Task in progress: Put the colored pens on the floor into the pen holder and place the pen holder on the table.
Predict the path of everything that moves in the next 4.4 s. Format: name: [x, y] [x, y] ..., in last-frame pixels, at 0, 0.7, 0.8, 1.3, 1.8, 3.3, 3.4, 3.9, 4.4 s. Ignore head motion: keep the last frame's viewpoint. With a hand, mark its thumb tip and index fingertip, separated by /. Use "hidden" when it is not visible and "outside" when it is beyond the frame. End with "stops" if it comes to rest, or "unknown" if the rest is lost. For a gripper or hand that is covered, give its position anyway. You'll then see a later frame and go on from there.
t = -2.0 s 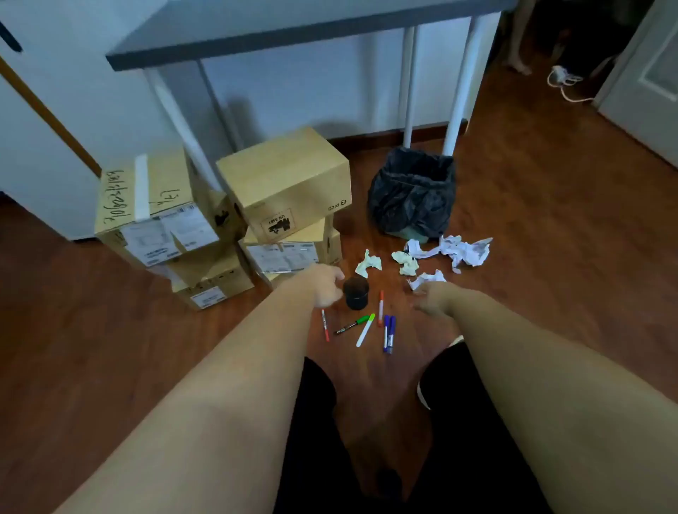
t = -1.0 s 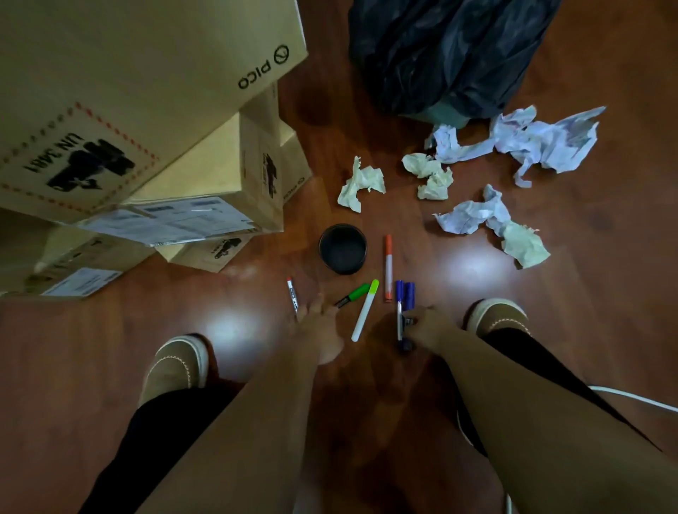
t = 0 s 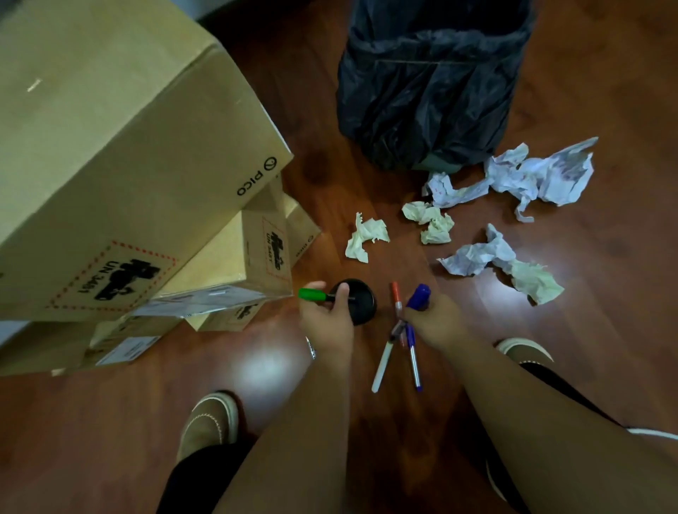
green-capped marker: [321, 297] [354, 289] stops
thick blue marker: [409, 313] [370, 288] [358, 299] stops
thin blue-capped pen: [413, 357] [413, 357] [413, 357] [414, 352] [425, 319] [366, 296] stops
thin red-capped pen: [310, 348] [310, 348] [313, 347] [321, 368] [326, 355] [330, 301] stops
white highlighter with lime cap: [382, 366] [382, 366] [382, 366] [382, 366] [382, 366] [367, 320] [334, 310] [332, 300] [335, 304]
thick orange-red marker: [397, 304] [397, 304] [397, 304] [397, 304] [397, 304] [422, 288] [404, 277] [369, 302] [368, 304]
left hand: [344, 285]/[327, 287] [320, 348]/[323, 337] [335, 369]/[333, 349] [341, 411]/[329, 395] [331, 383]/[332, 375] [360, 370]/[376, 352] [340, 353]/[351, 337] [370, 328]/[342, 286] [342, 336]/[332, 305]
right hand: [402, 311]/[411, 317] [362, 279]/[372, 280] [366, 281]/[377, 277] [413, 373]/[422, 361] [411, 335]/[417, 331] [405, 309]/[407, 296] [383, 297]/[386, 287] [377, 319]/[381, 290] [366, 315]/[362, 295]

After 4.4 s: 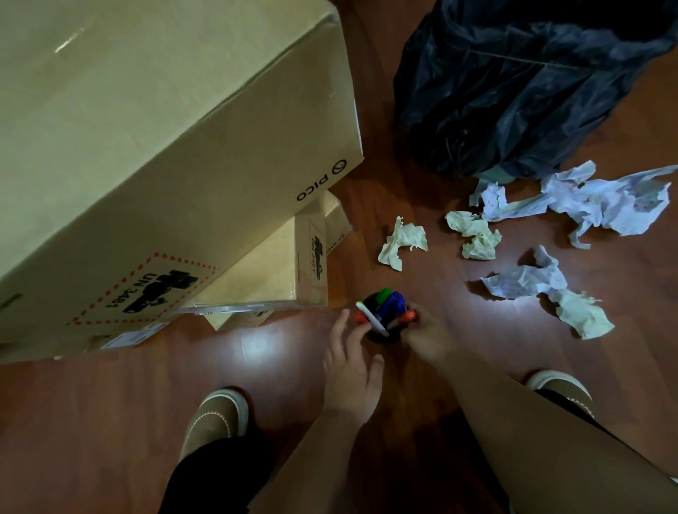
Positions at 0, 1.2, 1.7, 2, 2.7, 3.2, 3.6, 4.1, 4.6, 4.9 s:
green-capped marker: [382, 297] [353, 296] hidden hidden hidden hidden hidden hidden hidden hidden
thick blue marker: [388, 306] [369, 384] hidden hidden hidden hidden hidden hidden hidden hidden
thin blue-capped pen: [398, 305] [414, 415] hidden hidden hidden hidden hidden hidden hidden hidden
black mesh pen holder: [385, 321] hidden hidden hidden hidden hidden hidden hidden outside outside
left hand: [378, 355]/[368, 320] outside/[294, 389] unknown

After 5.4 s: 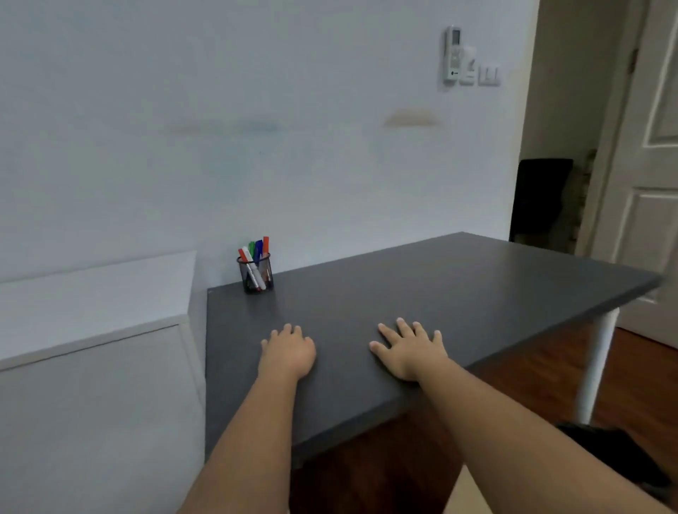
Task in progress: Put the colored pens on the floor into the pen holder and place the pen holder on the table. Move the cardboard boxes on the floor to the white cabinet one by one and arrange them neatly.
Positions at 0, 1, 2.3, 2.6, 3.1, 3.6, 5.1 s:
plain PICO cardboard box: [468, 495] outside [453, 504] [369, 475] [133, 396] [70, 360] outside
left hand: [302, 336]/[294, 333] outside outside unknown
right hand: [371, 341]/[381, 322] outside outside unknown

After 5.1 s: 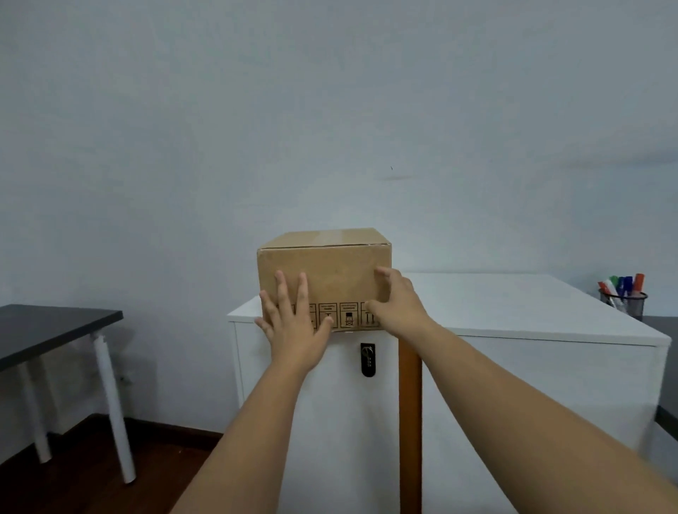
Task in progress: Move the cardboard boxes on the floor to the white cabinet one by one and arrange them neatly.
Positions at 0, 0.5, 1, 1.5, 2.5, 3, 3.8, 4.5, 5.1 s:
plain PICO cardboard box: [325, 281] [313, 268] stops
cardboard box with white tape and labels: outside outside outside outside outside outside [507, 335] [428, 270] [420, 262]
left hand: [331, 317]/[300, 273] [318, 308]/[308, 285] [330, 305]/[319, 294] [432, 395]/[421, 364] outside outside [460, 337]/[414, 280] [418, 335]/[403, 307] [408, 308]/[388, 300]
right hand: [369, 301]/[377, 265] [358, 301]/[360, 265] [360, 311]/[364, 306] [542, 430]/[526, 400] outside outside [595, 348]/[619, 280] [481, 290]/[492, 277] [468, 280]/[475, 289]

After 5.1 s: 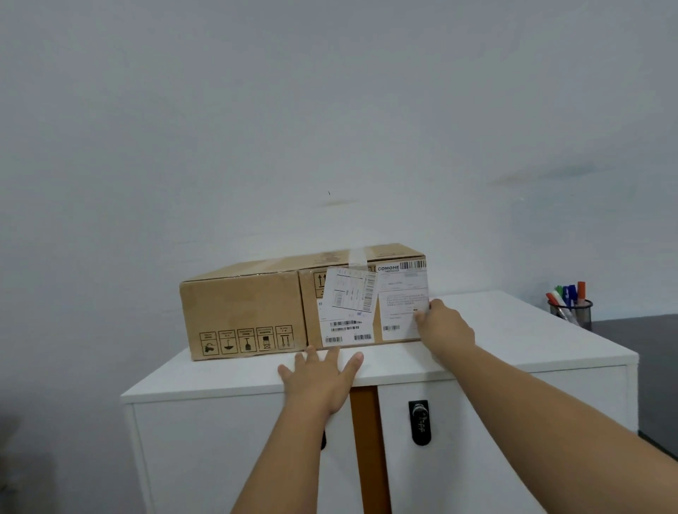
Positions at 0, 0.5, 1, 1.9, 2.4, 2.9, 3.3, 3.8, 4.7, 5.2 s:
cardboard box with two shipping labels: hidden hidden hidden hidden hidden outside outside outside [509, 289] [505, 296]
left hand: [357, 353]/[335, 344] [481, 460]/[439, 419] outside outside unknown
right hand: [421, 310]/[429, 318] outside/[531, 511] outside unknown

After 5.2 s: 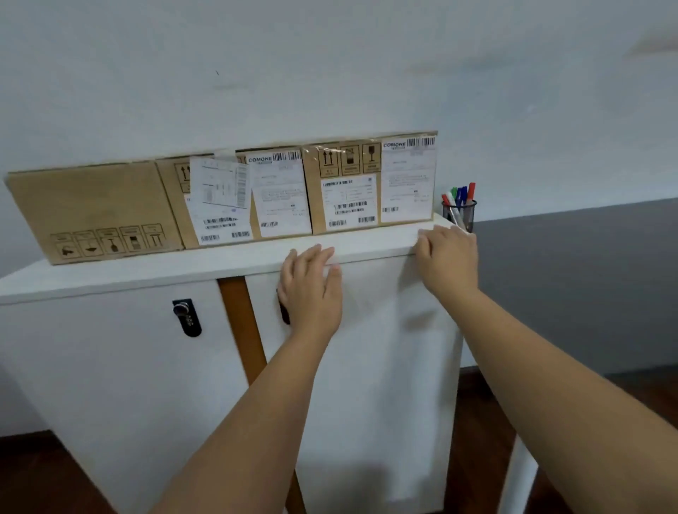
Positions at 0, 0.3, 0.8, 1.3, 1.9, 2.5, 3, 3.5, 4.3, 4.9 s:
cardboard box marked 21/57 with one label: outside outside outside outside outside [417, 472] [262, 251] outside [12, 99] outside
left hand: [332, 262]/[333, 248] [393, 409]/[387, 401] outside outside outside [325, 404]/[334, 377] outside outside [22, 179]/outside [177, 182]/[171, 136]
right hand: [427, 240]/[422, 243] [420, 414]/[409, 399] outside outside outside [566, 481]/[572, 389] unknown

